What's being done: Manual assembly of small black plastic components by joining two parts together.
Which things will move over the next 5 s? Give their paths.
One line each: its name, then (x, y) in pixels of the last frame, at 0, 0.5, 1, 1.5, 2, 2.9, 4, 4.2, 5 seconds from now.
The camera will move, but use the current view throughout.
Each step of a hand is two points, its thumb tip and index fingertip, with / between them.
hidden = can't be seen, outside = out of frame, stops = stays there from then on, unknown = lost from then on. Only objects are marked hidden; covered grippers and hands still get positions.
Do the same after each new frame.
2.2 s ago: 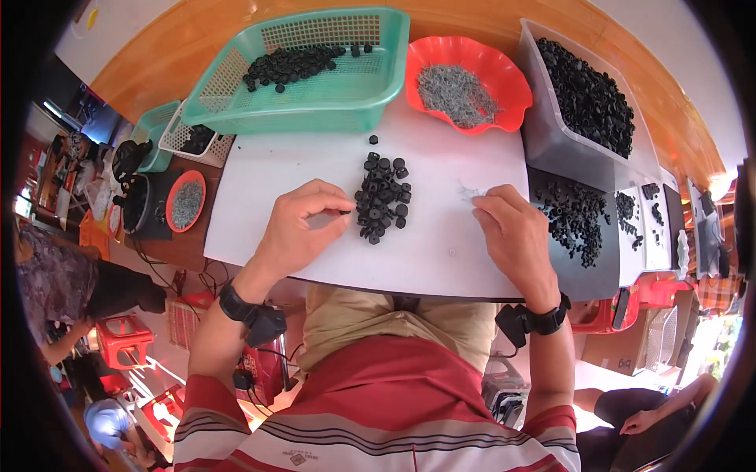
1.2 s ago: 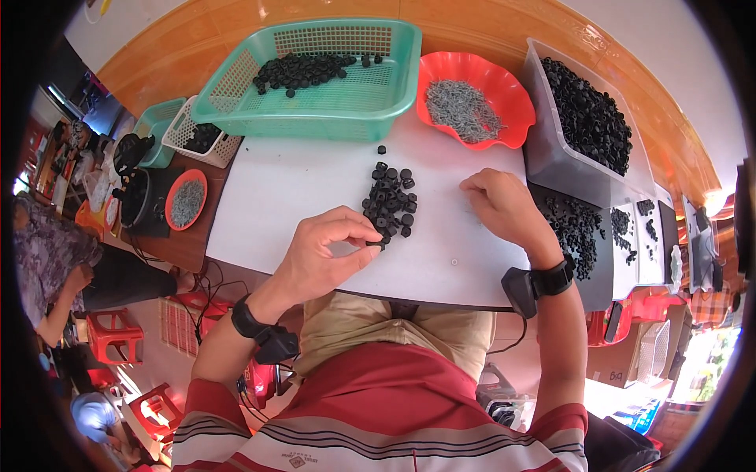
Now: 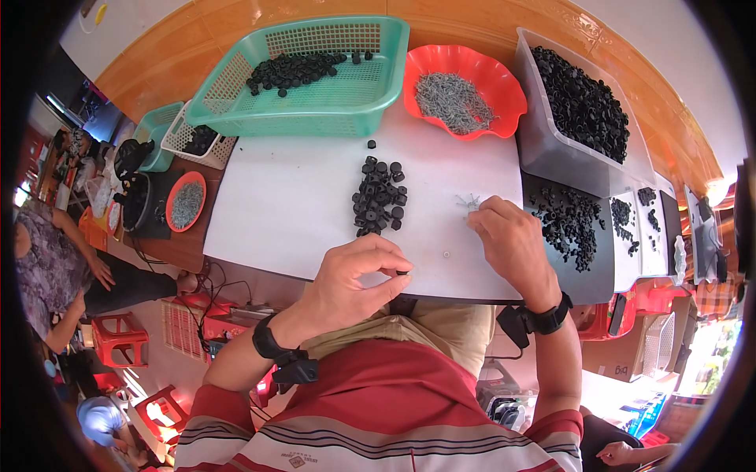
small black plastic wheel part: (402, 273) hidden hidden hidden hidden (448, 250) (455, 266) (454, 271) (461, 264)
thin grey metal pin: hidden (469, 226) (468, 243) (471, 236) (471, 239) (470, 244) hidden hidden hidden
left hand: (403, 281)/(407, 269) (437, 269)/(439, 262) (463, 252)/(460, 240) (466, 241)/(464, 235) (465, 230)/(463, 219) (446, 261)/(452, 246) (456, 274)/(453, 246) (455, 278)/(451, 256) (456, 268)/(465, 258)
right hand: (479, 224)/(476, 222) (475, 232)/(477, 225) (473, 249)/(473, 239) (480, 244)/(484, 237) (487, 251)/(481, 242) (475, 253)/(475, 242) (468, 272)/(466, 263) (466, 276)/(461, 264) (455, 278)/(459, 250)

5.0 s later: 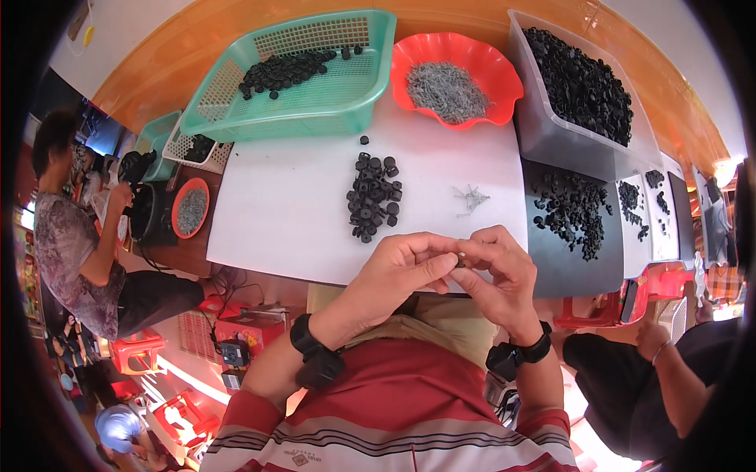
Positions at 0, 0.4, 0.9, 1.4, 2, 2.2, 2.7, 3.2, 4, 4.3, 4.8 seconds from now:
small black plastic wheel part: (459, 258) (461, 253) (464, 251) (479, 252) (481, 258) (480, 257) (470, 247) (451, 243) (418, 242) (410, 243) (412, 245)
round black plastic cap: hidden hidden hidden (365, 157) (364, 152) (359, 153) (365, 185) (376, 212) (393, 234) (398, 238) (402, 243)
thin grey metal pin: hidden (461, 239) (464, 243) (467, 246) (471, 253) (469, 253) (460, 242) (440, 238) (409, 239) hidden hidden
left hand: (454, 262)/(464, 252) (446, 248)/(457, 238) (450, 250)/(456, 237) (359, 164)/(355, 150) (358, 165)/(357, 159) (356, 165)/(355, 160) (364, 200)/(368, 173) (379, 229)/(386, 200) (381, 240)/(394, 219) (385, 245)/(399, 223) (393, 250)/(401, 229)
right hand: (454, 273)/(456, 243) (454, 264)/(462, 236) (459, 257)/(468, 240) (471, 258)/(479, 240) (478, 269)/(481, 247) (477, 269)/(478, 247) (466, 258)/(467, 236) (451, 253)/(448, 231) (415, 251)/(420, 228) (409, 253)/(412, 230) (412, 254)/(413, 228)

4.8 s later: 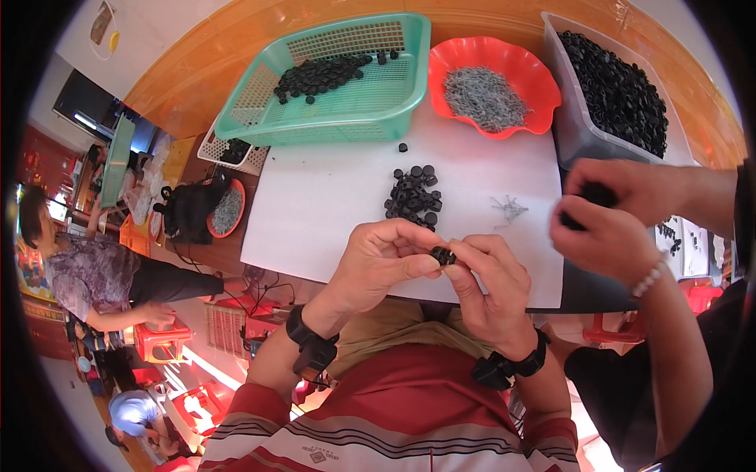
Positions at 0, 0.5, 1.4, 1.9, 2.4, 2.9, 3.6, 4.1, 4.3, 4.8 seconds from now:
small black plastic wheel part: (449, 257) (448, 261) (445, 268) (446, 270) (452, 274) (458, 287) (458, 300) (452, 302) (452, 310) (429, 266)
round black plastic cap: (439, 255) (442, 258) (440, 265) (442, 269) (448, 273) (455, 286) (457, 299) (450, 302) (450, 310) (427, 266)
left hand: (429, 261)/(438, 241) (429, 267)/(438, 244) (429, 274)/(439, 254) (432, 276)/(443, 256) (437, 281)/(449, 260) (445, 297)/(455, 276) (447, 308)/(457, 292) (443, 305)/(441, 271) (443, 318)/(441, 283) (426, 275)/(419, 255)
right hand: (448, 266)/(451, 241) (448, 271)/(452, 248) (445, 276)/(446, 256) (446, 278)/(446, 256) (450, 281)/(454, 263) (455, 291)/(460, 276) (450, 304)/(458, 295) (447, 306)/(439, 282) (445, 315)/(443, 295) (501, 232)/(509, 216)

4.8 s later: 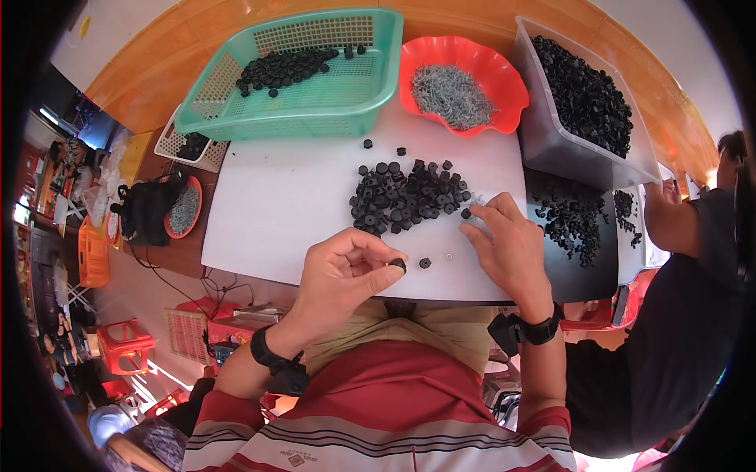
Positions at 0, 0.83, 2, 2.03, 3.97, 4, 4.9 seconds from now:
small black plastic wheel part: (465, 214) (479, 216) (407, 281) (408, 281) (430, 297) (430, 297) (433, 277)
left hand: (397, 274)/(388, 254) (326, 101)/(319, 71) (398, 288)/(406, 269) (398, 287)/(407, 269) (419, 295)/(425, 286) (417, 294)/(423, 286) (414, 276)/(425, 264)
right hand: (467, 230)/(474, 214) (477, 225)/(483, 213) (479, 230)/(465, 212) (479, 230)/(466, 212) (421, 305)/(425, 277) (421, 305)/(425, 277) (427, 285)/(439, 269)

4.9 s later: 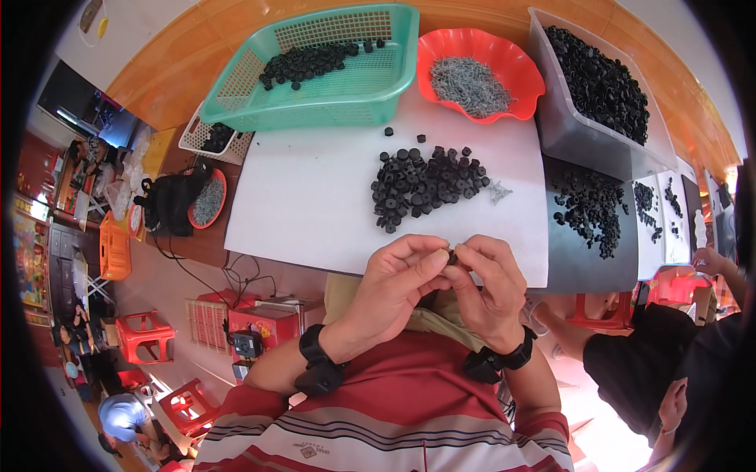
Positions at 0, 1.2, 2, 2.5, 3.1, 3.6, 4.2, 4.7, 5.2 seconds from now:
small black plastic wheel part: (451, 257) (476, 254) (482, 255) (482, 255) (480, 253) (475, 250) (450, 244) (422, 243) (412, 243)
round black plastic cap: hidden hidden hidden (374, 185) (365, 194) (361, 195) (380, 219) (389, 232) (400, 240)
thin grey metal pin: hidden (467, 250) hidden hidden (470, 251) (465, 247) (440, 242) (411, 241) hidden
left hand: (433, 257)/(444, 245) (387, 185)/(394, 172) (383, 184)/(373, 169) (374, 193)/(368, 182) (358, 202)/(360, 189) (356, 203)/(360, 187) (368, 225)/(375, 206) (373, 237)/(382, 219) (385, 244)/(393, 228)
right hand: (446, 267)/(458, 249) (464, 263)/(477, 246) (468, 265)/(483, 248) (472, 263)/(482, 248) (470, 262)/(480, 246) (464, 259)/(476, 243) (440, 254)/(452, 235) (415, 253)/(426, 234) (406, 255)/(415, 235)

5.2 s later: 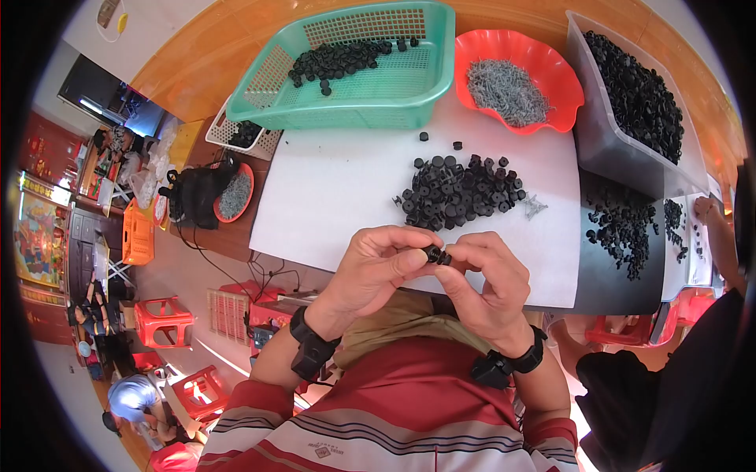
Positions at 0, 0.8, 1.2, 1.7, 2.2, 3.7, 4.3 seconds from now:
small black plastic wheel part: (444, 257) (444, 262) (447, 262) (448, 266) (454, 269) (437, 270) hidden
round black plastic cap: (432, 254) (436, 258) (441, 260) (443, 264) (450, 268) (435, 270) hidden
left hand: (417, 256)/(425, 241) (421, 268)/(429, 246) (427, 271)/(434, 249) (430, 274)/(440, 255) (440, 279)/(450, 257) (432, 280)/(431, 263) (324, 68)/(319, 61)
right hand: (437, 269)/(448, 250) (437, 274)/(449, 253) (439, 273)/(453, 253) (442, 275)/(453, 257) (446, 277)/(463, 265) (441, 288)/(447, 267) (527, 250)/(534, 243)

